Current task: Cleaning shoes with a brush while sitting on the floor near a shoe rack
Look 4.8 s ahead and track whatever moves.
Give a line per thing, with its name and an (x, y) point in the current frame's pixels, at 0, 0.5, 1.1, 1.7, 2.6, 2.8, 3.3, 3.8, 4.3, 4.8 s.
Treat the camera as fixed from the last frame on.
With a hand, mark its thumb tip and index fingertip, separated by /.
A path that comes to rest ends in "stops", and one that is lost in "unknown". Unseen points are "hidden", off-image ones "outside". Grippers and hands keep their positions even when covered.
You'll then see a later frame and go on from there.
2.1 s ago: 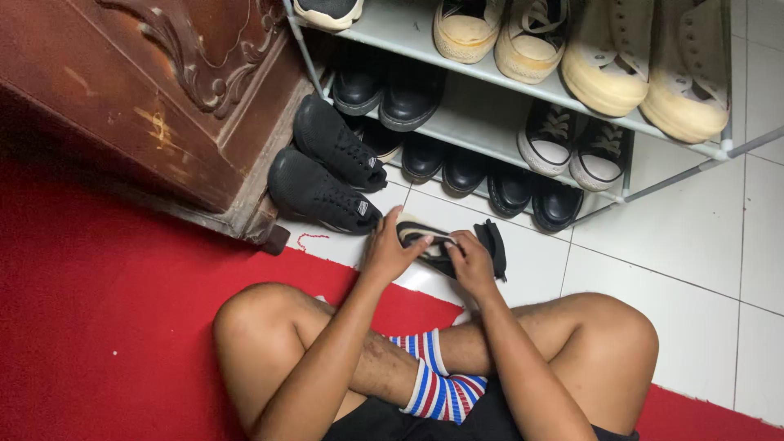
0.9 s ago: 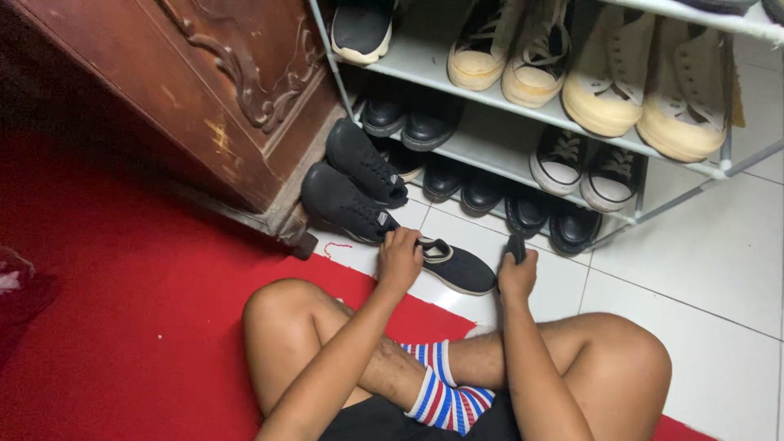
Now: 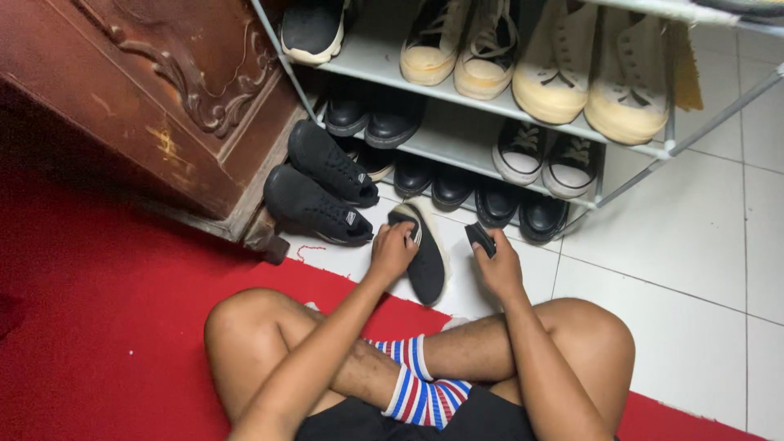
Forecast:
black sneaker with white sole: (423, 251) (405, 286) (401, 271) (402, 265) (413, 276) (420, 281) (419, 276) (418, 276) (422, 273) (415, 261)
black shoe brush: (480, 239) (433, 257) (434, 249) (438, 246) (437, 240) (436, 244) (430, 252) (422, 258) (443, 248) (456, 246)
left hand: (410, 241)/(414, 227) (410, 261)/(426, 253) (398, 245)/(411, 242) (408, 242)/(406, 239) (419, 250)/(420, 250) (420, 249)/(425, 248) (413, 262)/(417, 250) (409, 257)/(417, 243) (415, 255)/(419, 250) (409, 243)/(412, 238)
right hand: (477, 243)/(482, 234) (437, 268)/(434, 253) (433, 256)/(428, 245) (437, 253)/(432, 240) (437, 245)/(432, 230) (434, 248)/(429, 232) (428, 257)/(422, 244) (428, 266)/(417, 254) (441, 250)/(436, 238) (458, 252)/(455, 242)

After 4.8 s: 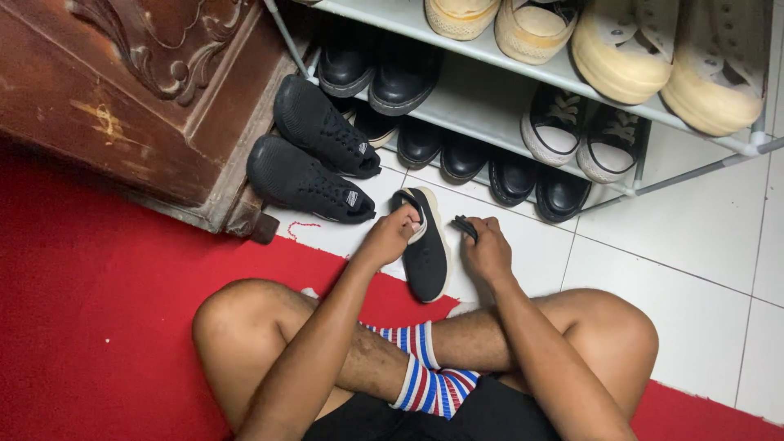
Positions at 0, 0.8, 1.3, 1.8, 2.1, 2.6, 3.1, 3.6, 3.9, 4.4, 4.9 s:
black sneaker with white sole: (423, 247) (434, 250) (430, 238) (429, 236) (429, 231) (421, 215) (430, 175) (390, 133) (397, 102) (394, 7) outside
black shoe brush: (466, 228) (468, 231) hidden hidden hidden (492, 258) stops
left hand: (415, 227)/(419, 221) (417, 242)/(423, 225) (419, 231)/(416, 227) (414, 222)/(406, 219) (399, 223)/(384, 195) (418, 282)/(384, 231) (433, 243)/(398, 201) (379, 214)/(347, 158) (371, 212)/(341, 124) (369, 102)/(343, 43) (380, 77)/(346, 20)
right hand: (468, 235)/(465, 223) (469, 231)/(466, 222) (446, 269)/(454, 222) (457, 252)/(463, 225) (458, 253)/(467, 227) (450, 271)/(469, 234) (462, 251)/(486, 204) (414, 227)/(452, 182) (407, 209)/(453, 171) (405, 78)/(444, 58) (405, 40)/(441, 34)

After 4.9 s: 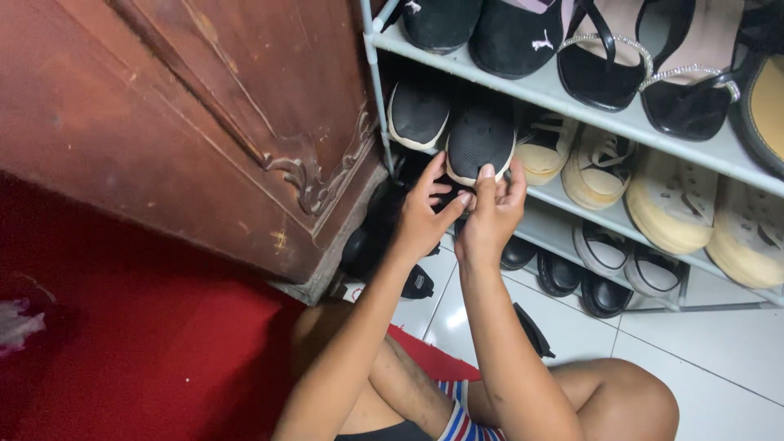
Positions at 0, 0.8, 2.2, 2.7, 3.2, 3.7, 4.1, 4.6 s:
black shoe brush: (533, 331) (533, 331) (533, 331) (533, 331) (509, 321) (510, 308) (505, 320) (500, 320)
all-black lace-up sneaker: (377, 265) (377, 265) (377, 265) (377, 265) (377, 265) (377, 265) (387, 277) (390, 265)
left hand: (468, 198)/(444, 153) (415, 137)/(379, 122) (410, 193)/(395, 175) (454, 285)/(456, 271) (480, 322)/(481, 309) (406, 295)/(403, 278) (382, 293)/(353, 274) (385, 272)/(349, 262)
right hand: (489, 172)/(513, 164) (484, 155)/(511, 153) (475, 193)/(498, 170) (526, 290)/(535, 278) (509, 335)/(521, 319) (510, 316)/(514, 308) (506, 326)/(505, 314) (502, 326)/(503, 314)

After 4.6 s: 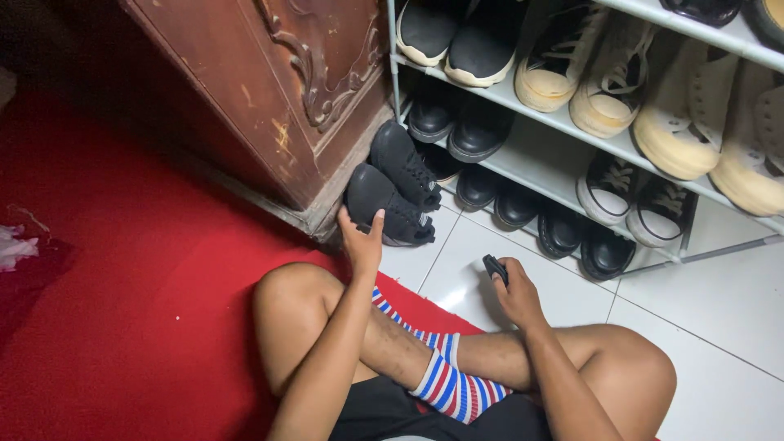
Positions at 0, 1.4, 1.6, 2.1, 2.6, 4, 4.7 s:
black shoe brush: (495, 268) (543, 250) (542, 254) (535, 263) (516, 268) (504, 253) (507, 256)
all-black lace-up sneaker: (387, 207) (461, 266) (464, 263) (469, 260) (468, 256) stops
left hand: (382, 212)/(346, 201) (441, 268)/(425, 283) (435, 288)/(418, 283) (423, 274)/(429, 233) (442, 280)/(417, 261) (451, 264)/(426, 246) (445, 270)/(427, 241)
right hand: (496, 274)/(498, 263) (522, 257)/(534, 247) (522, 258)/(529, 249) (523, 263)/(532, 251) (513, 282)/(514, 268) (490, 264)/(493, 250) (494, 264)/(498, 253)

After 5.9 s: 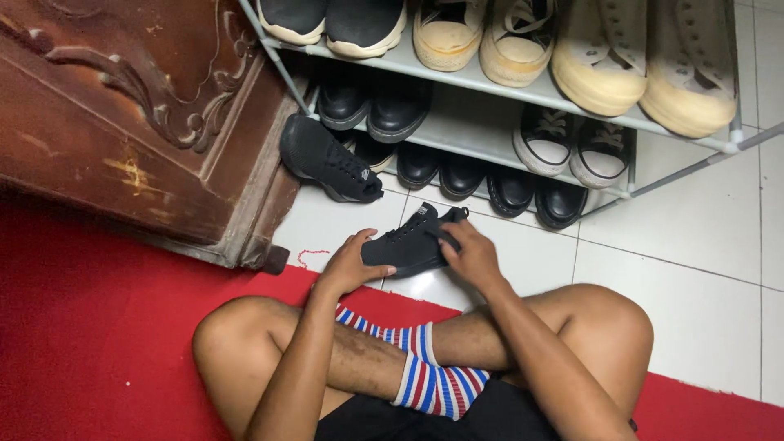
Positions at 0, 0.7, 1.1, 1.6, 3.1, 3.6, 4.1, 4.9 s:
black shoe brush: (446, 238) (443, 234) (455, 230) (469, 223) (454, 230) (456, 227) (448, 230) (469, 224)
all-black lace-up sneaker: (413, 245) (411, 244) (414, 245) (416, 237) (422, 240) (424, 237) (420, 236) (419, 229)
left hand: (393, 273)/(375, 232) (395, 272)/(377, 234) (396, 274)/(378, 235) (394, 261)/(371, 227) (412, 266)/(396, 229) (413, 266)/(396, 233) (411, 267)/(393, 233) (401, 254)/(378, 228)
right hand: (443, 244)/(442, 228) (442, 242)/(441, 227) (449, 236)/(449, 223) (467, 227)/(468, 219) (447, 231)/(449, 221) (448, 229)/(450, 219) (442, 233)/(444, 223) (464, 225)/(469, 217)

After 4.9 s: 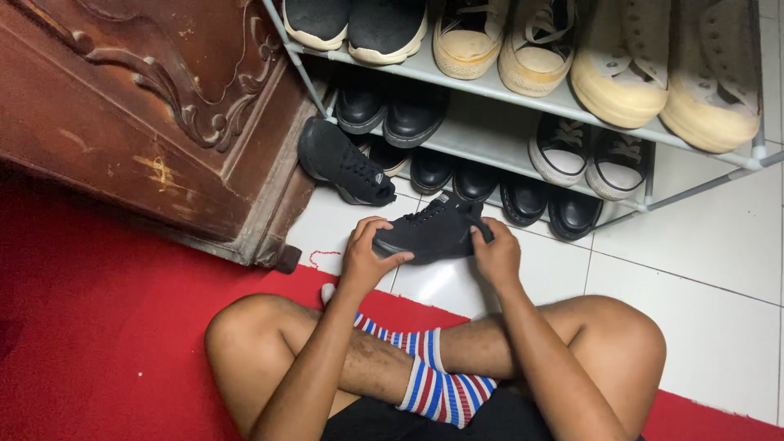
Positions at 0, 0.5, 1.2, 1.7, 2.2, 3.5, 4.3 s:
black shoe brush: (480, 228) (441, 250) (471, 232) (486, 226) (452, 246) (461, 239) (444, 252)
right hand: (475, 229)/(481, 221) (436, 254)/(435, 241) (464, 235)/(466, 226) (480, 229)/(481, 225) (447, 248)/(446, 239) (456, 245)/(460, 238) (443, 259)/(442, 247)

